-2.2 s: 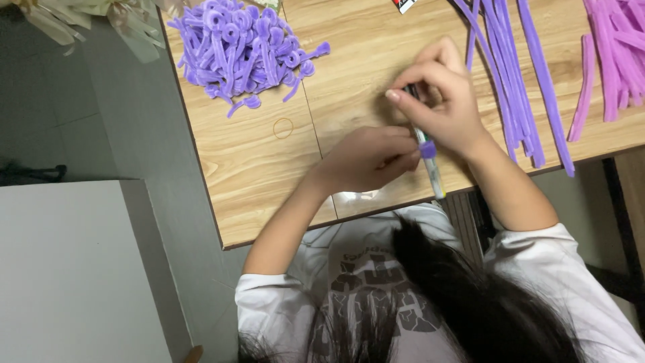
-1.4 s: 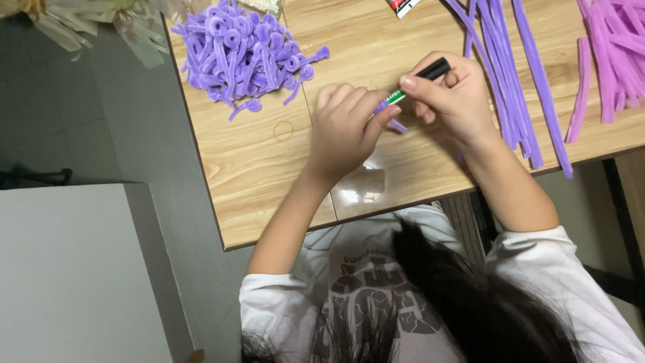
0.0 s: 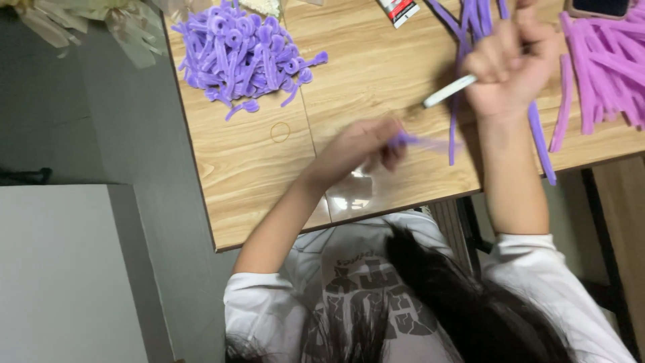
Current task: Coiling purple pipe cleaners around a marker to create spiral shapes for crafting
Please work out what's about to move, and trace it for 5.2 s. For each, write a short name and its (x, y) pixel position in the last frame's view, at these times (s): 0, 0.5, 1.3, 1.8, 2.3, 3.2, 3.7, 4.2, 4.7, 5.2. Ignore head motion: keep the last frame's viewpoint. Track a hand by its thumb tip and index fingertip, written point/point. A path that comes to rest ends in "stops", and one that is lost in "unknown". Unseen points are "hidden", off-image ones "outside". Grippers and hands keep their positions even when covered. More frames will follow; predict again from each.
white and green marker with black cap: (469, 80) (446, 110) (426, 121) (423, 119) (421, 130) (415, 124) (430, 107) (422, 121) (429, 120) (428, 110)
purple pipe cleaner: (405, 139) (385, 106) (368, 95) (371, 107) (373, 119) (380, 102) (386, 117) (380, 102) (394, 117) (387, 119)
left hand: (397, 125)/(403, 154) (373, 93)/(381, 94) (373, 102)/(360, 75) (384, 113)/(371, 99) (361, 98)/(350, 108) (372, 122)/(375, 109) (364, 114)/(390, 108) (368, 106)/(368, 104) (371, 117)/(386, 119) (386, 137)/(384, 126)
right hand: (524, 24)/(525, 48) (389, 107)/(393, 97) (392, 93)/(381, 94) (378, 111)/(376, 96) (384, 124)/(385, 112) (389, 104)/(391, 102) (392, 101)/(396, 110) (384, 112)/(386, 91) (386, 124)/(399, 127) (385, 119)/(394, 122)

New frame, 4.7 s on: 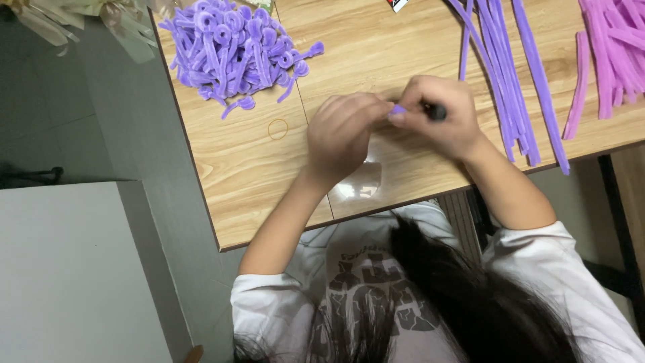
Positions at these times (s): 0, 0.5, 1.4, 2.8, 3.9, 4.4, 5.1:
white and green marker with black cap: (435, 111) (433, 100) (429, 97) (487, 49) (404, 130) (385, 77) (336, 49)
purple pipe cleaner: hidden hidden hidden hidden (359, 107) (310, 154) (316, 150)
left hand: (373, 111)/(389, 112) (389, 130)/(387, 118) (386, 109)/(388, 100) (314, 211)/(452, 227) (356, 109)/(338, 60) (304, 89)/(316, 93) (344, 77)/(348, 80)
right hand: (390, 117)/(403, 119) (388, 111)/(398, 114) (391, 98)/(400, 101) (455, 28)/(464, 18) (376, 119)/(374, 115) (409, 62)/(401, 62) (365, 65)/(343, 51)

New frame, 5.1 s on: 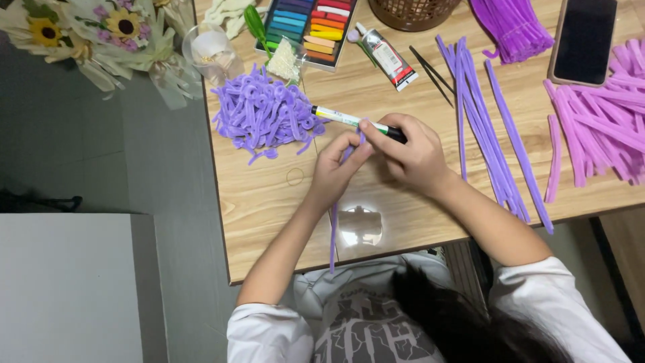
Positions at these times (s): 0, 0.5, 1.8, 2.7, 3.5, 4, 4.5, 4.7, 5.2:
white and green marker with black cap: (358, 123) (368, 129) (381, 115) (374, 136) (364, 136) (375, 147) (357, 132) (368, 126) (401, 137)
purple pipe cleaner: (336, 200) (341, 177) (380, 117) (368, 137) (364, 136) (368, 139) (354, 130) (358, 125) (392, 168)
left hand: (362, 143)/(365, 145) (376, 149)/(379, 153) (363, 148)/(362, 151) (305, 155)/(357, 116) (380, 149)/(378, 149) (364, 155)/(364, 157) (355, 136)/(353, 139) (352, 137)/(332, 125) (383, 155)/(393, 172)
right hand: (380, 135)/(363, 125) (380, 137)/(375, 120) (389, 125)/(389, 111) (380, 145)/(381, 129) (370, 137)/(372, 128) (371, 160)/(380, 142) (382, 135)/(373, 155) (390, 123)/(385, 118) (427, 94)/(409, 113)

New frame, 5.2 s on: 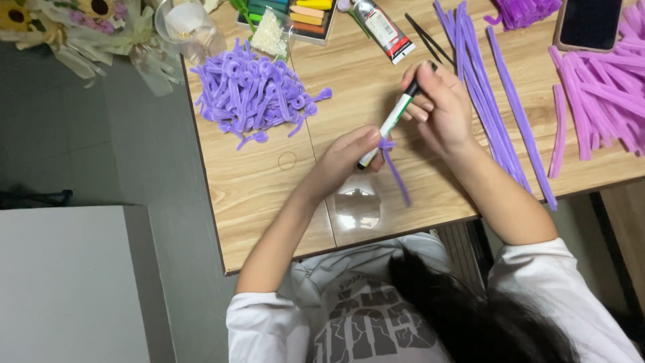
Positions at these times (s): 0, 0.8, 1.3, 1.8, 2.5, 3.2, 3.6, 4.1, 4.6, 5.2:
white and green marker with black cap: (396, 114) (406, 119) (410, 121) (418, 121) (395, 120) (367, 126) stops
purple pipe cleaner: (387, 148) (397, 161) (398, 167) (388, 151) (370, 128) (377, 135) (366, 115) (362, 119) (354, 118) (359, 135)
left hand: (378, 134)/(389, 152) (389, 148)/(385, 158) (393, 149)/(393, 164) (396, 153)/(388, 164) (362, 121)/(376, 116) (350, 110)/(347, 111) (365, 128)/(362, 102) (359, 124)/(354, 108) (366, 124)/(360, 104) (355, 119)/(346, 122)
right hand: (424, 65)/(404, 88) (416, 65)/(430, 77) (420, 59)/(417, 62) (452, 71)/(429, 51) (379, 96)/(383, 81) (367, 132)/(356, 137) (391, 98)/(393, 87) (377, 116)/(375, 113) (371, 126)/(363, 120) (368, 135)/(364, 128)

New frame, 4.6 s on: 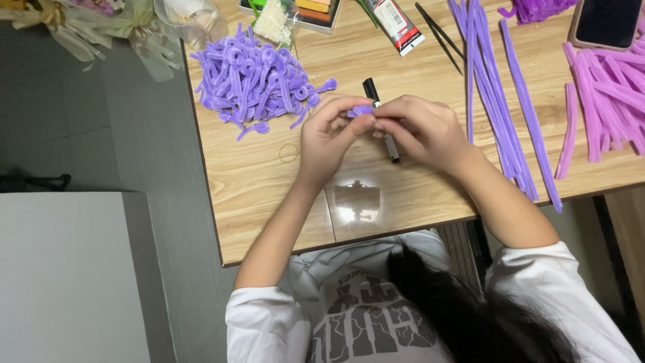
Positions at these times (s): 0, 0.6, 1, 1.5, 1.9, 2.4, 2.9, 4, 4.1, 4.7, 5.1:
white and green marker with black cap: (382, 121) (382, 121) (382, 121) (382, 121) (382, 121) (382, 121) (382, 121) (382, 121) (382, 121) (422, 90) (483, 62)
purple pipe cleaner: (361, 111) (366, 129) (366, 138) (379, 105) (370, 118) (384, 125) (373, 132) (380, 129) (378, 128) (253, 87) (252, 74)
left hand: (373, 118)/(368, 97) (361, 112)/(351, 115) (343, 97)/(336, 105) (373, 130)/(372, 117) (370, 120)/(370, 113) (386, 137)/(378, 126) (371, 134)/(361, 128) (374, 133)/(365, 141) (375, 130)/(366, 138) (262, 80)/(262, 93) (260, 72)/(254, 80)
right hand: (378, 120)/(371, 113) (375, 129)/(371, 122) (374, 150)/(381, 150) (386, 104)/(388, 99) (374, 120)/(379, 116) (388, 135)/(391, 129) (374, 141)/(386, 134) (380, 133)/(385, 132) (378, 129)/(382, 129) (409, 100)/(415, 93) (477, 78)/(490, 67)

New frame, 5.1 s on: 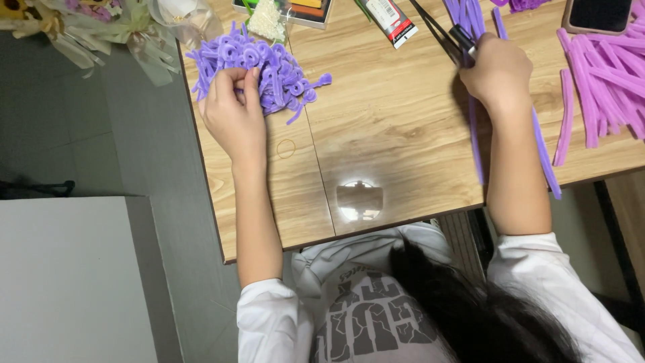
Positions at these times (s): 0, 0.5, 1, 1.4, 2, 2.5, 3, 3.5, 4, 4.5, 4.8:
white and green marker with black cap: (473, 52) (379, 123) (402, 99) (356, 96) (365, 85) (369, 91) (368, 97) (379, 105) (375, 130) (371, 93) (367, 95)
purple pipe cleaner: hidden (359, 128) (317, 142) (321, 149) (346, 126) (360, 118) (362, 109) (368, 111) (357, 140) (361, 95) (355, 98)
left hand: (253, 70)/(247, 79) (351, 103)/(352, 93) (321, 91)/(329, 88) (340, 101)/(349, 104) (370, 115)/(375, 122) (368, 118)/(361, 122) (360, 124)/(354, 127) (359, 116)/(350, 124) (348, 112)/(337, 129) (336, 102)/(334, 87) (331, 105)/(335, 90)
right hand: (470, 70)/(483, 58) (355, 142)/(359, 126) (388, 117)/(372, 89) (365, 117)/(358, 101) (376, 104)/(369, 72) (376, 103)/(377, 89) (373, 105)/(371, 93) (382, 114)/(378, 103) (378, 142)/(366, 130) (372, 106)/(374, 86) (369, 103)/(368, 87)

